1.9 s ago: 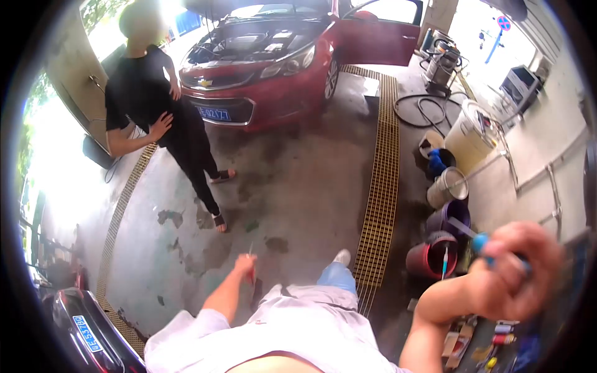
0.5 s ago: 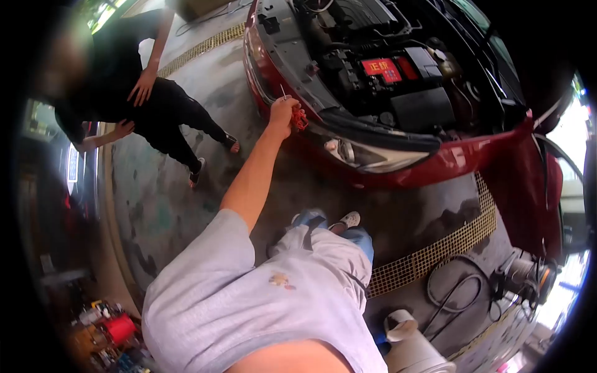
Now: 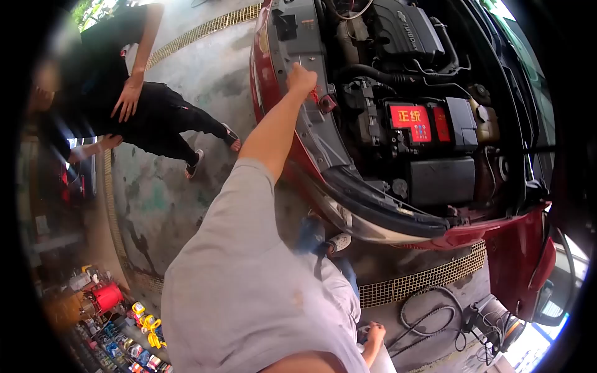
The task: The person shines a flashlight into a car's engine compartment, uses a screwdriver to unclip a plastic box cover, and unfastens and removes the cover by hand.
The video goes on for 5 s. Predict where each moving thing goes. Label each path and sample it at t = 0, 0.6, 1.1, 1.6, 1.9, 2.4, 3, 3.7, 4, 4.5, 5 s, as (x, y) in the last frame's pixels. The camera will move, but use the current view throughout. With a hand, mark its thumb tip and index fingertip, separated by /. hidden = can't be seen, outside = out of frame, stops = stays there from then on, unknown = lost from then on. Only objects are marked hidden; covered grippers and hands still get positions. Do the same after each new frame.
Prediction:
blue-handled screwdriver: hidden hidden hidden (393, 314) (461, 291) (492, 271) hidden hidden (509, 246) (451, 250) (446, 240)
silver flashlight: hidden hidden hidden (528, 165) (528, 165) (528, 165) (528, 165) (537, 158) (507, 223) (435, 221) (430, 211)
test probe with bundled red wire: (309, 90) (316, 81) (316, 81) (316, 81) (316, 81) (316, 81) (316, 81) hidden hidden hidden hidden
left hand: (310, 74)/(299, 67) (318, 69)/(309, 56) (328, 65)/(313, 56) (363, 187)/(362, 180) (425, 234)/(425, 229) (442, 213)/(441, 203) (455, 215)/(451, 206) (448, 206)/(445, 205) (476, 241)/(473, 231) (444, 240)/(446, 227) (441, 227)/(443, 219)
right hand: (371, 323)/(370, 322) (356, 315)/(357, 315) (366, 312)/(368, 312) (390, 314)/(389, 316) (455, 289)/(456, 293) (487, 267)/(485, 272) (531, 191)/(535, 185) (532, 172)/(537, 169) (497, 244)/(500, 239) (438, 250)/(445, 236) (430, 242)/(440, 226)

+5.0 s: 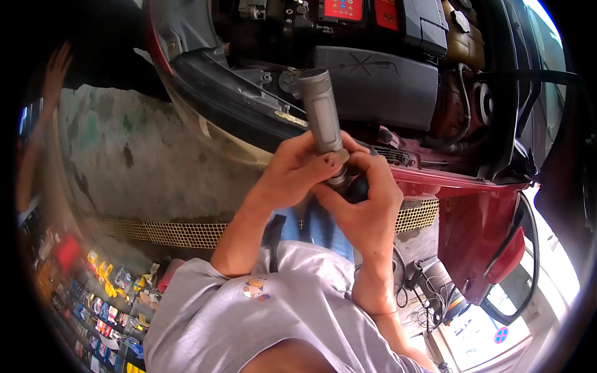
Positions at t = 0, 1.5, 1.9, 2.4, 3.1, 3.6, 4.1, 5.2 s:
blue-handled screwdriver: (357, 189) (422, 115) (422, 112) (432, 103) (435, 112) (438, 113) (440, 112) (400, 158)
silver flashlight: (324, 121) (343, 97) (344, 100) (321, 102) (317, 109) (320, 114) (322, 118) (352, 108)
left hand: (338, 158)/(355, 144) (350, 117)/(344, 110) (350, 125)/(348, 119) (345, 129)/(349, 114) (344, 130)/(349, 111) (348, 136)/(354, 115) (350, 135)/(354, 113) (374, 130)/(378, 117)
right hand: (322, 185)/(347, 158) (426, 90)/(425, 91) (421, 92)/(430, 87) (424, 95)/(431, 92) (427, 103)/(432, 101) (431, 101)/(434, 100) (440, 106)/(440, 106) (390, 184)/(402, 174)

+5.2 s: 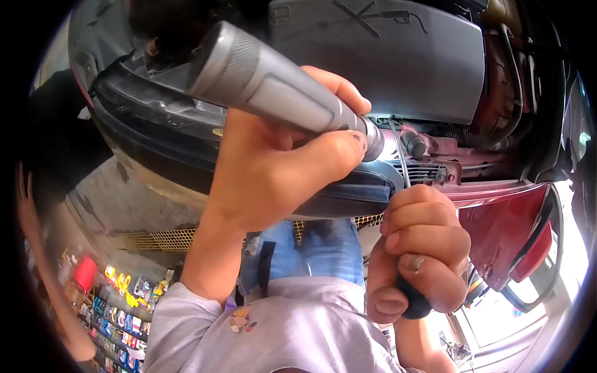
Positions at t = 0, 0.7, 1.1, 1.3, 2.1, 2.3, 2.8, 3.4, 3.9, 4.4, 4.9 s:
blue-handled screwdriver: (410, 224) (411, 221) (395, 223) (389, 221) (394, 223) (393, 223) (376, 227) (377, 216) (354, 220) (340, 225) (359, 210)
silver flashlight: (289, 98) (274, 117) (250, 99) (256, 104) (279, 153) (278, 137) (356, 128) (349, 145) (326, 120) (299, 92) (261, 98)
left hand: (345, 146)/(356, 107) (378, 153)/(377, 90) (323, 139)/(332, 93) (328, 149)/(341, 101) (351, 164)/(372, 136) (342, 158)/(360, 132) (323, 150)/(336, 130) (315, 167)/(325, 147) (316, 160)/(326, 137) (308, 157)/(319, 127) (309, 146)/(316, 107)
right hand: (371, 309)/(409, 265) (349, 333)/(402, 269) (341, 345)/(391, 283) (341, 334)/(387, 277) (343, 313)/(385, 281) (333, 301)/(374, 279) (325, 272)/(332, 281) (338, 278)/(345, 290) (337, 322)/(344, 289) (328, 329)/(339, 295) (338, 335)/(363, 293)

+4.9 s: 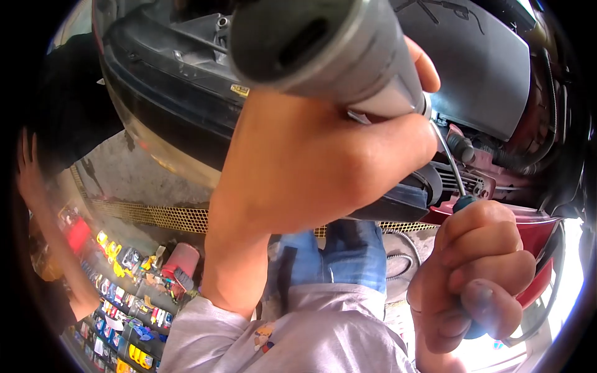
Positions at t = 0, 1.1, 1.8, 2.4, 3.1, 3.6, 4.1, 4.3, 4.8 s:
blue-handled screwdriver: (465, 207) (548, 151) hidden (568, 91) hidden hidden hidden hidden hidden
silver flashlight: (359, 61) (320, 86) (308, 91) (295, 87) (262, 44) outside (278, 39) (244, 6) outside
left hand: (408, 128)/(416, 89) (393, 125)/(403, 75) (391, 123)/(398, 68) (369, 123)/(379, 73) (318, 31)/(338, 25) outside (365, 31)/outside outside unknown

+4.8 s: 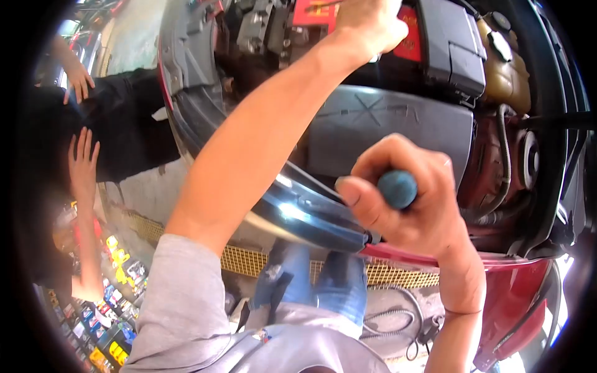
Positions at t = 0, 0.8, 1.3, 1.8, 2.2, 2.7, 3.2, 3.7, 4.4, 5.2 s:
blue-handled screwdriver: (396, 189) (404, 187) (411, 180) (407, 188) (400, 190) (417, 172) (418, 176) (431, 173) (428, 167) (527, 211)
silver flashlight: (371, 33) (381, 27) (388, 24) stops
left hand: (388, 28)/(385, 7) (411, 44)/outside (367, 161)/(395, 128) (395, 176)/(431, 138) (394, 171)/(437, 148) (390, 170)/(422, 146) (401, 185)/(439, 155) (396, 188)/(413, 154) (402, 172)/(428, 155) (385, 194)/(441, 164)
right hand: (341, 187)/(367, 179) (353, 181)/(383, 184) (366, 169)/(388, 179) (366, 176)/(398, 187) (368, 175)/(404, 185) (375, 164)/(396, 176) (374, 168)/(396, 172) (386, 166)/(399, 170) (406, 155)/(421, 166) (539, 169)/(524, 148)

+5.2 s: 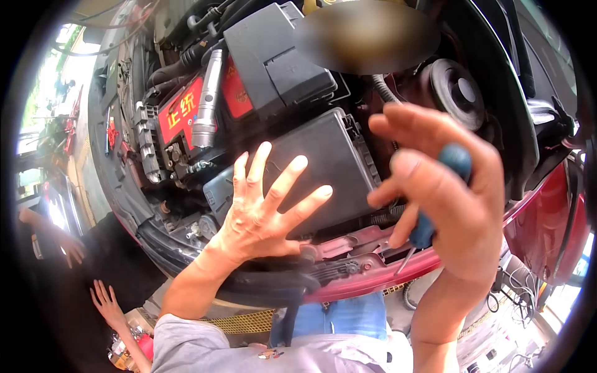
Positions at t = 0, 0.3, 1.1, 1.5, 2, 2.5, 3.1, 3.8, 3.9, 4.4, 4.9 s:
blue-handled screwdriver: (429, 219) (448, 163) (411, 198) (427, 187) (419, 187) (419, 191) (407, 190) (369, 165) (371, 160) (379, 158) (368, 166)
left hand: (303, 242)/(327, 193) (309, 236)/(325, 193) (308, 235)/(325, 194) (309, 234)/(326, 193) (308, 237)/(328, 194) (311, 234)/(329, 194) (314, 232)/(328, 192) (303, 210)/(312, 179) (304, 212)/(314, 180) (307, 215)/(313, 178) (319, 218)/(325, 173)
right hand: (409, 151)/(393, 117) (538, 137)/(486, 120) (392, 229)/(422, 213) (424, 216)/(435, 199) (418, 226)/(430, 199) (406, 232)/(432, 200) (390, 227)/(412, 202) (349, 173)/(361, 171) (354, 165)/(364, 167) (362, 149)/(372, 165) (338, 162)/(351, 172)

